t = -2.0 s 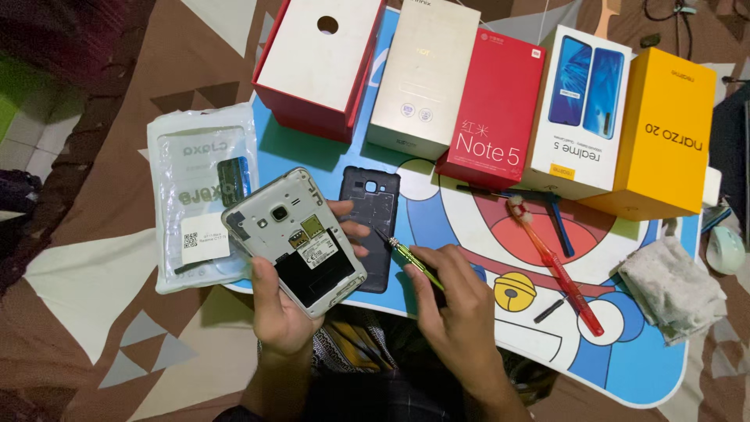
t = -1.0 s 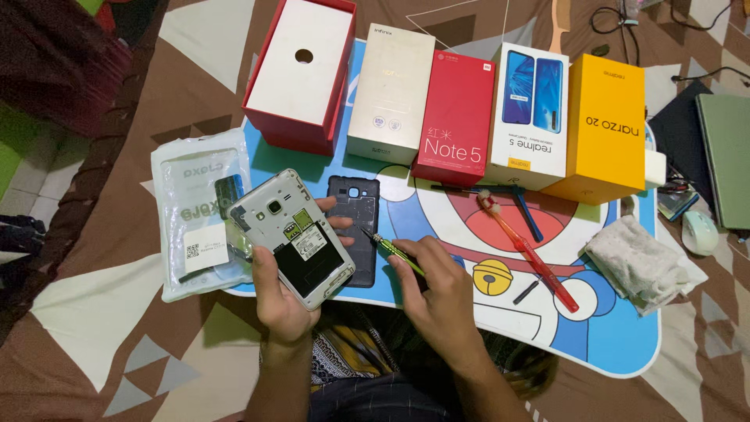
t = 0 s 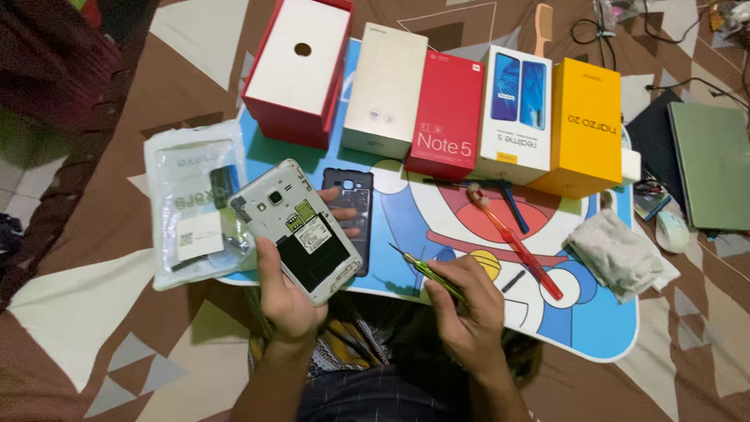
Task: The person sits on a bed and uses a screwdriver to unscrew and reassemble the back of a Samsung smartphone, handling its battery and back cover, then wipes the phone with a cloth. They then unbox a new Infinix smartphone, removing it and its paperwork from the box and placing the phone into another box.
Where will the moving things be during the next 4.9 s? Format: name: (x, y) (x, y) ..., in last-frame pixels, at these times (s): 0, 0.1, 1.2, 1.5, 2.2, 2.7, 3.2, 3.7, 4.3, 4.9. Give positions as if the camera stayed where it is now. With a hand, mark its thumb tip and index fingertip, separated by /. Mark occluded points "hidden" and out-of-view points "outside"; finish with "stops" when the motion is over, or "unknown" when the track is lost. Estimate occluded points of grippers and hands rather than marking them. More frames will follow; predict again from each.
white Samsung smartphone without back cover: (298, 232) (304, 225) (458, 236) (457, 237) (462, 238) stops
green precision screwdriver: (429, 273) (442, 275) (524, 307) (520, 306) (524, 306) (523, 303) stops
left hand: (256, 238)/(306, 183) (267, 230)/(320, 178) (430, 214)/(482, 204) (427, 216)/(478, 207) (434, 216)/(482, 212) (435, 214)/(482, 210) (434, 213)/(480, 207) stops
right hand: (428, 281)/(432, 262) (438, 281)/(444, 262) (522, 309)/(529, 299) (519, 308)/(526, 298) (523, 308)/(529, 298) (522, 306)/(527, 295) (521, 304)/(525, 292) (520, 302)/(522, 291) stops

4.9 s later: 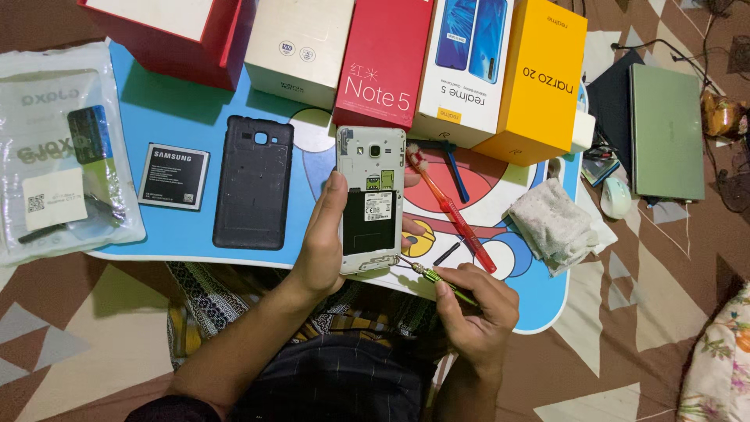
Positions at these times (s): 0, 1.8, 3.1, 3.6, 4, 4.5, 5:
white Samsung smartphone without back cover: (370, 199) (374, 200) (378, 201) (378, 202) (380, 203) (386, 206) (389, 208)
left hand: (336, 173)/(396, 162) (345, 174)/(395, 162) (358, 179)/(394, 163) (363, 181)/(393, 163) (376, 190)/(393, 162) (388, 200)/(398, 168) (391, 202)/(402, 170)

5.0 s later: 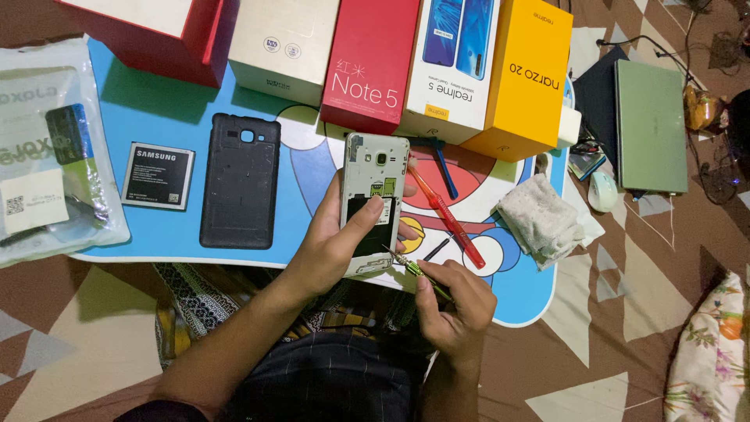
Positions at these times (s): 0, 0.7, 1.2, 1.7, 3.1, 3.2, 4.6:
left hand: (376, 199)/(387, 167) (355, 185)/(387, 164) (328, 177)/(397, 175) (331, 176)/(403, 184) (335, 176)/(400, 173) (333, 175)/(399, 172) (339, 191)/(376, 174)
right hand: (420, 273)/(425, 263) (426, 274)/(431, 262) (435, 280)/(437, 271) (436, 281)/(437, 272) (436, 281)/(438, 271) (435, 280)/(438, 271) (424, 271)/(424, 265)

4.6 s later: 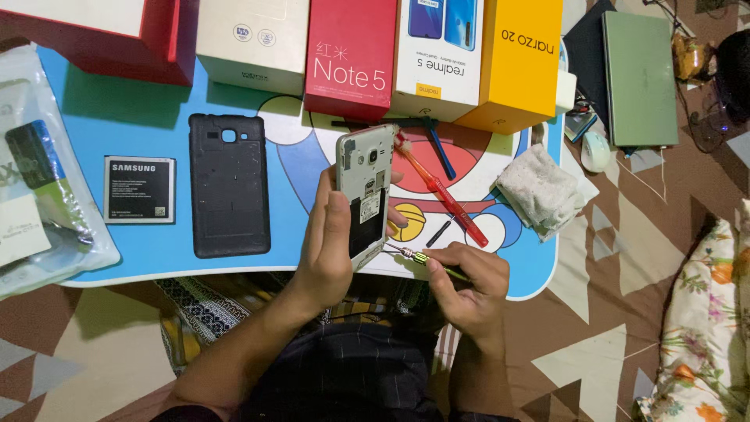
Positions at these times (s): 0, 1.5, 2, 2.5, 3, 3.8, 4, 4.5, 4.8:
white Samsung smartphone without back cover: (364, 197) (366, 212) (371, 205) (378, 205) (391, 198) stops
green precision screwdriver: (429, 261) (431, 279) (435, 277) (440, 273) (444, 266) stops
left hand: (337, 192)/(372, 165) (339, 205)/(378, 176) (346, 200)/(382, 169) (354, 200)/(389, 176) (366, 193)/(399, 173) stops
right hand: (430, 259)/(430, 253) (411, 276)/(434, 284) (410, 276)/(435, 271) (416, 277)/(441, 272) (423, 263)/(451, 267) (422, 268)/(448, 263) (420, 265)/(450, 259) (416, 271)/(442, 260) (414, 263)/(448, 272)

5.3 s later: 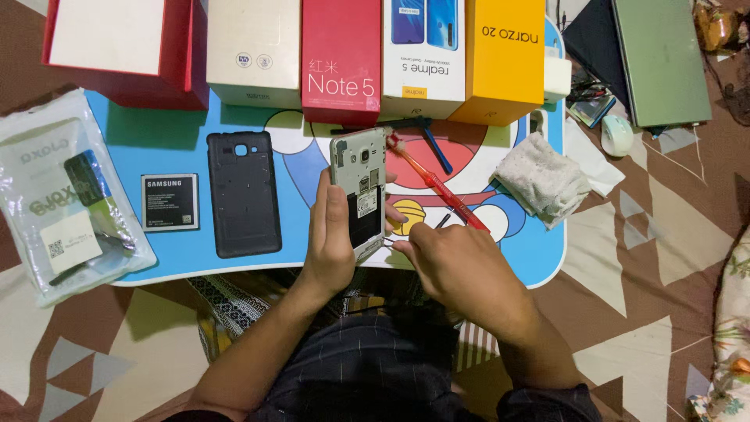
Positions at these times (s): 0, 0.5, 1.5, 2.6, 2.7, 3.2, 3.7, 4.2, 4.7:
white Samsung smartphone without back cover: (360, 195) (364, 196) (354, 205) (91, 245) (90, 246) (126, 244) (328, 239) (395, 229) (389, 230)
green precision screwdriver: (420, 249) (446, 241) (500, 225) (231, 219) (230, 218) (277, 230) (443, 270) (484, 271) (479, 272)
left hand: (333, 188)/(370, 173) (335, 184)/(373, 167) (323, 201)/(364, 186) (5, 273)/(118, 204) (6, 274)/(114, 204) (43, 260)/(156, 199) (280, 215)/(338, 187) (368, 214)/(400, 182) (367, 218)/(396, 194)
right hand: (397, 248)/(424, 252) (467, 237)/(472, 231) (493, 216)/(498, 212) (227, 227)/(216, 207) (225, 226)/(216, 208) (269, 234)/(267, 216) (436, 269)/(440, 259) (475, 272)/(483, 262) (465, 272)/(474, 258)

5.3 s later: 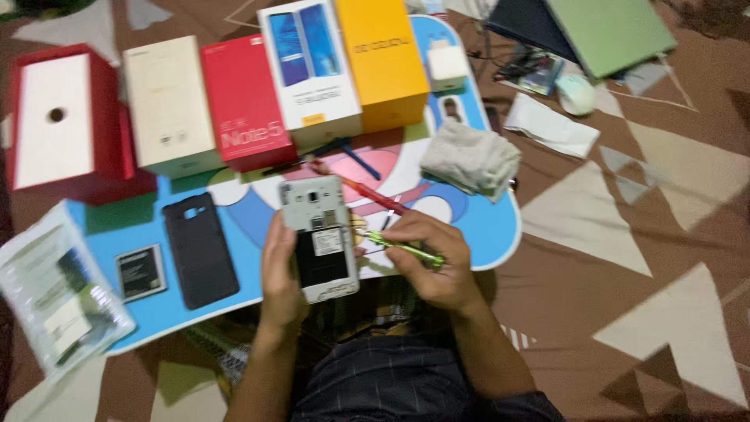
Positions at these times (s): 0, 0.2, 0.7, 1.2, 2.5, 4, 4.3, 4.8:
white Samsung smartphone without back cover: (320, 239) (316, 237) (310, 232) (309, 231) (296, 223) (311, 233) stops
green precision screwdriver: (405, 247) (396, 245) (381, 233) (387, 229) (374, 273) (376, 246) (372, 248) (370, 249)
left hand: (289, 227)/(316, 203) (288, 228)/(314, 203) (285, 227)/(308, 196) (279, 228)/(307, 195) (257, 216)/(295, 188) (315, 240)/(323, 228) stops
right hand: (388, 251)/(388, 237) (381, 247)/(381, 234) (370, 235)/(373, 225) (378, 232)/(381, 219) (362, 278)/(362, 269) (368, 248)/(370, 236) (364, 254)/(367, 240) (362, 255)/(365, 239)

